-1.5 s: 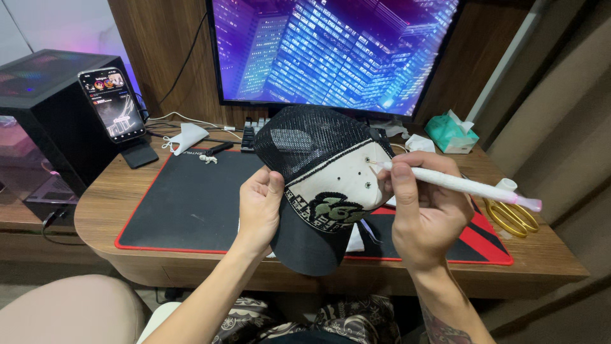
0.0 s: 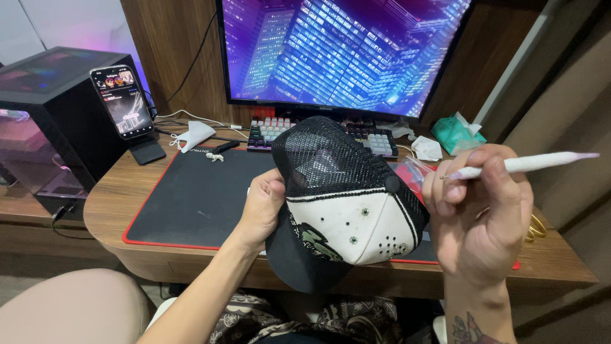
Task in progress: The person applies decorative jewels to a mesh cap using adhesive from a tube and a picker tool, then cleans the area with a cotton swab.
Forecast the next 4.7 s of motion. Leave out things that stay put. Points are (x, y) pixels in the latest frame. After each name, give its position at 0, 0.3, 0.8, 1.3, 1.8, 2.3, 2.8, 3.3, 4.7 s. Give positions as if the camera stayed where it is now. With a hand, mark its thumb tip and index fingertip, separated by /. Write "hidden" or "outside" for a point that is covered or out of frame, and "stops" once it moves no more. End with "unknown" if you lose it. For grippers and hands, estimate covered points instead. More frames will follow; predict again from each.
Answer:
black and white mesh cap: (339, 203) (339, 202) (339, 201) (333, 202) (279, 143) (256, 136) (271, 144) (315, 175) (352, 225)
white jewel picker pen with pink ends: (520, 164) (516, 163) (520, 160) (491, 209) (440, 173) (342, 209) (345, 210) hidden hidden
dark metal tweezers: (373, 229) (373, 229) (373, 229) (373, 229) (373, 229) (368, 223) (365, 220) hidden (517, 254)
left hand: (279, 185)/(308, 179) (280, 183)/(306, 181) (278, 182)/(309, 175) (279, 184)/(307, 179) (216, 135)/(239, 132) (201, 124)/(225, 123) (214, 123)/(237, 125) (251, 152)/(283, 149) (291, 183)/(324, 180)
right hand: (492, 164)/(469, 166) (488, 161)/(467, 165) (484, 152)/(466, 156) (416, 200)/(412, 197) (394, 155)/(396, 147) (353, 202)/(335, 194) (369, 226)/(375, 228) (415, 214)/(406, 203) (489, 271)/(469, 243)

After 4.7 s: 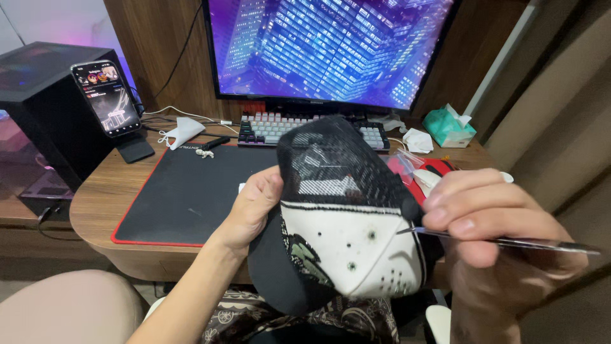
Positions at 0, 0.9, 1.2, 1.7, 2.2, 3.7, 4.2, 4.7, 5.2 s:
black and white mesh cap: (342, 218) (339, 249) (339, 244) (338, 228) stops
dark metal tweezers: (501, 241) (469, 249) (475, 267) (499, 302) (502, 300) (487, 286) stops
left hand: (280, 178)/(314, 174) (306, 195)/(330, 204) (304, 191)/(329, 198) (287, 187)/(320, 183) (287, 190)/(318, 181) (287, 190)/(319, 186) stops
right hand: (474, 259)/(455, 232) (448, 269)/(427, 250) (442, 283)/(423, 260) (459, 306)/(441, 276) (469, 313)/(445, 276) (463, 302)/(440, 269) (457, 300)/(437, 271) (464, 298)/(442, 269) (459, 300)/(436, 270)

